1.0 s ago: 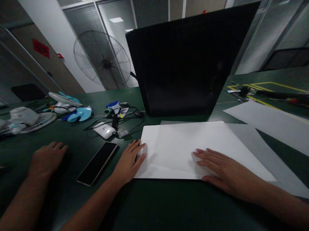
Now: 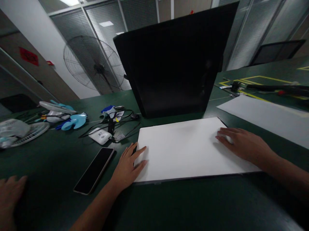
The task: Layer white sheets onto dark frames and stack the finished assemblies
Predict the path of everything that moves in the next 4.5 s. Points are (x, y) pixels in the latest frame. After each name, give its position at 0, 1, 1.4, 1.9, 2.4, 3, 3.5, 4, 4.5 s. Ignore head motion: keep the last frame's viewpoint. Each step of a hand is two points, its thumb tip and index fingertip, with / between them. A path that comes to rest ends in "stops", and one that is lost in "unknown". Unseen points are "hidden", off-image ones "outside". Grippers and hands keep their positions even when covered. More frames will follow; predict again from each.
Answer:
dark frame with white sheet layers: (188, 151) (188, 151) (188, 151) (188, 151) (188, 151) (189, 149) (189, 148) (187, 147) (185, 143)
translucent white sheet: (270, 117) (253, 111) (218, 140) (194, 146) (188, 147) (187, 147) (188, 146) (186, 145) (181, 142)
left hand: (145, 160)/(145, 148) (144, 156)/(142, 147) (141, 154)/(141, 146) (145, 159)/(142, 145) stops
right hand: (219, 139)/(217, 133) (257, 122)/(262, 124) (203, 164)/(196, 154) (207, 157)/(197, 139) (223, 139)/(230, 144) (213, 181)/(195, 153) (211, 182)/(194, 151) (215, 176)/(202, 173) (226, 178)/(207, 170)

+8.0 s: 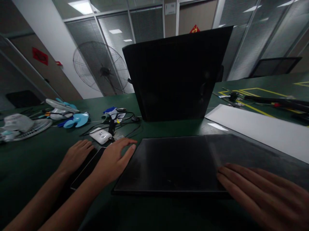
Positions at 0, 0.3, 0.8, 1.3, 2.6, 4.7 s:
dark panel frame: (198, 163) (179, 160) (179, 153) (179, 153) (179, 153) hidden
translucent gray film sheet: hidden hidden hidden (245, 134) (181, 149) (181, 149)
opaque white sheet: (263, 129) (263, 129) (263, 129) (255, 124) (255, 127) (265, 126)
left hand: (133, 144)/(135, 143) (140, 165)/(139, 149) (140, 165)/(143, 150) (144, 206)/(154, 164) (134, 158)/(135, 144) (140, 163)/(137, 148)
right hand: (238, 200)/(213, 186) (209, 180)/(199, 158) (242, 134)/(246, 127) (253, 136)/(254, 136) (231, 138)/(228, 132) (256, 138)/(255, 138)

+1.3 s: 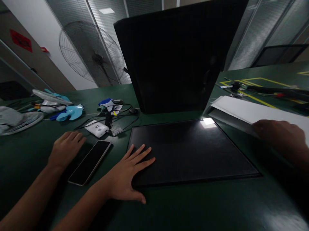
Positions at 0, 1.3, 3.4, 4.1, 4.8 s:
translucent gray film sheet: (246, 124) (181, 141) (181, 141) (181, 141) hidden
translucent gray film sheet: hidden hidden (247, 126) (242, 133) (189, 154)
opaque white sheet: (261, 114) (260, 118) (270, 117) (267, 118) (267, 118)
left hand: (145, 198)/(154, 157) (133, 150)/(133, 137) (139, 156)/(136, 141) (138, 156)/(135, 141) (139, 155)/(135, 143)
right hand: (255, 127)/(256, 127) (233, 129)/(230, 123) (258, 129)/(256, 129) (225, 145)/(221, 141) (217, 145)/(213, 132)

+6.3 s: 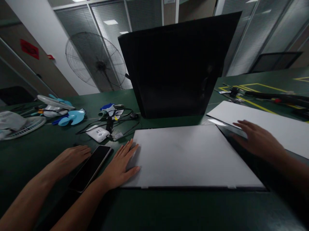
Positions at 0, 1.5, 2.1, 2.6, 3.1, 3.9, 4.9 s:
opaque white sheet: (263, 123) (209, 159) (196, 160) (186, 156) (183, 156) stops
clear glossy film sheet: hidden (264, 130) (264, 130) (264, 130) (258, 129) (248, 126) (215, 150)
left hand: (139, 168)/(139, 146) (141, 193)/(143, 149) (135, 180)/(147, 161) (139, 163)/(142, 151) (139, 161)/(140, 146) (139, 161)/(139, 146) (139, 162)/(142, 148)
right hand: (233, 136)/(235, 125) (208, 193)/(192, 179) (225, 145)/(229, 143) (224, 141)/(225, 131) unknown

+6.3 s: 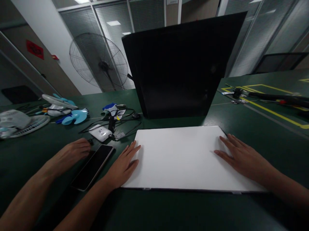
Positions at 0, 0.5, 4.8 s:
left hand: (137, 160)/(141, 146) (137, 160)/(142, 148) (159, 196)/(162, 162)
right hand: (217, 155)/(218, 138) (214, 195)/(197, 168) (274, 137)/(272, 137)

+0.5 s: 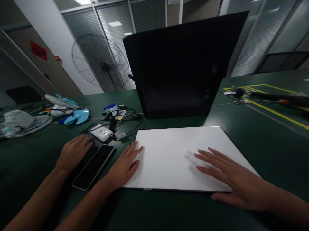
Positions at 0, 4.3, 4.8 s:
left hand: (138, 160)/(143, 148) (159, 196)/(163, 162) (146, 169)/(147, 149)
right hand: (215, 196)/(197, 168) (277, 137)/(275, 137) unknown

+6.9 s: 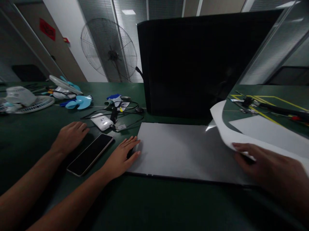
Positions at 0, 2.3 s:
opaque white sheet: (251, 144) (190, 151)
translucent film sheet: (278, 133) (269, 132)
right hand: (238, 155)/(236, 147) (268, 141)/(274, 138)

